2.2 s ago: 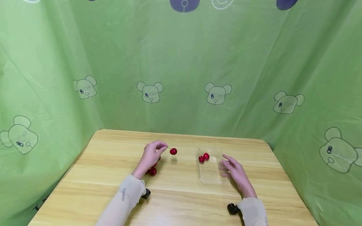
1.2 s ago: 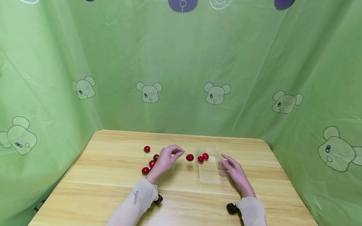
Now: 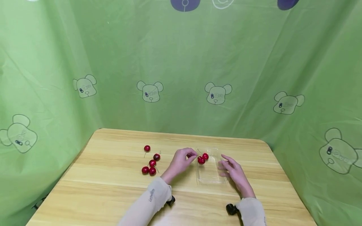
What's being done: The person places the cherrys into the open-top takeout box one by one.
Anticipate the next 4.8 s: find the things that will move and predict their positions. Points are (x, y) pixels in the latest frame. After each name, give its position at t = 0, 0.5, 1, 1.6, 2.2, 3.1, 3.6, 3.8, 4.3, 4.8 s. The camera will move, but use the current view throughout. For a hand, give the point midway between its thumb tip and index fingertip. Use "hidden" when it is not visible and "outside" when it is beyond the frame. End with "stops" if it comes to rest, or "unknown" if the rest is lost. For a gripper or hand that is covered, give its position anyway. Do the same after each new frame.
left hand: (205, 155) (206, 158) (207, 159) (206, 158) (205, 158) (183, 152) (170, 154) (169, 157) (168, 163) (169, 163)

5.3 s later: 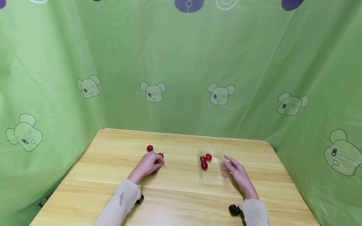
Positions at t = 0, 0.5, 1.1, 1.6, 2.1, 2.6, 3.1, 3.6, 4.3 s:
red cherry with stem: hidden hidden (159, 163) (163, 162) (165, 163) (167, 163) (169, 164) (171, 162) (173, 161)
left hand: (172, 163) (173, 159) (173, 156) (174, 155) (176, 156) (176, 156) (178, 158) (178, 157) (179, 156)

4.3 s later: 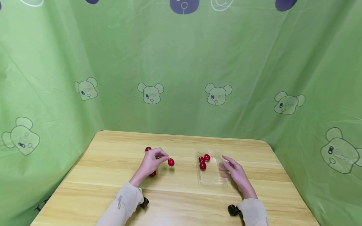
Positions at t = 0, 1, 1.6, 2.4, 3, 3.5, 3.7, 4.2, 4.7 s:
red cherry with stem: (171, 162) (176, 162) (183, 161) (196, 163) (202, 167) (203, 169) stops
left hand: (178, 156) (183, 157) (189, 156) (202, 158) (209, 162) stops

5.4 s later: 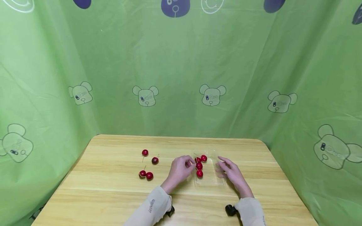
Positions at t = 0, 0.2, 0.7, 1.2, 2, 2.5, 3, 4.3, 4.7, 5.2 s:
red cherry with stem: (143, 175) (143, 175) (143, 175) (143, 175) (143, 175) (143, 175) (140, 173) (147, 164) (148, 159) (152, 160)
left hand: (204, 163) (202, 163) (192, 158) (176, 153) (158, 160) (153, 164) (151, 168) (152, 166) (152, 163) (156, 161)

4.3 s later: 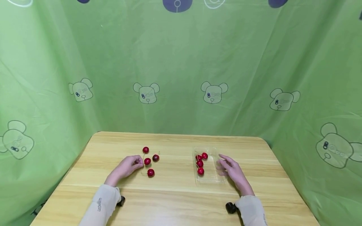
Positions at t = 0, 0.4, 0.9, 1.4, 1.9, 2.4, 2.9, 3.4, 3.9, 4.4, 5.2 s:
red cherry with stem: (148, 161) (149, 157) (153, 158) (155, 158) (157, 158) (161, 158) (170, 158) (178, 159) (186, 162) (197, 168) (201, 174)
left hand: (152, 164) (153, 161) (157, 159) (158, 158) (160, 157) (165, 156) (173, 156) (180, 158) (189, 160) (199, 165) (207, 170)

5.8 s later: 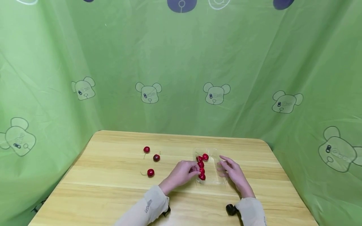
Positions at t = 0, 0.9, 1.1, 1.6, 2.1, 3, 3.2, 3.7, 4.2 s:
left hand: (208, 172) (209, 172) (209, 172) (207, 169) (191, 157) (154, 155) (154, 155) (151, 156) (155, 156)

